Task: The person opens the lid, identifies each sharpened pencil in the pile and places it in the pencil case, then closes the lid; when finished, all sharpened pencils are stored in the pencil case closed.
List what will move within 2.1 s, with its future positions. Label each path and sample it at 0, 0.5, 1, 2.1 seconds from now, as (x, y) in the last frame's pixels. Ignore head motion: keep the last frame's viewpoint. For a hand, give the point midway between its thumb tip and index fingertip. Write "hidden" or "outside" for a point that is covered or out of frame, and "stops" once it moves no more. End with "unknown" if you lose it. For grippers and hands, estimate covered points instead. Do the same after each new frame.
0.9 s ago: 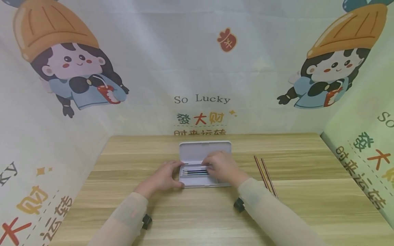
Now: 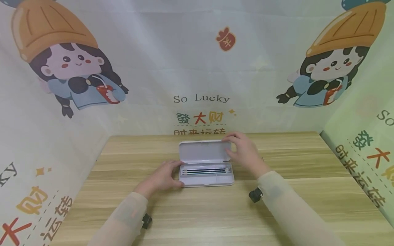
pale lavender hinged pencil case: (206, 164) (207, 164) (206, 165) (207, 173)
right hand: (217, 144) (220, 144) (221, 146) (219, 168)

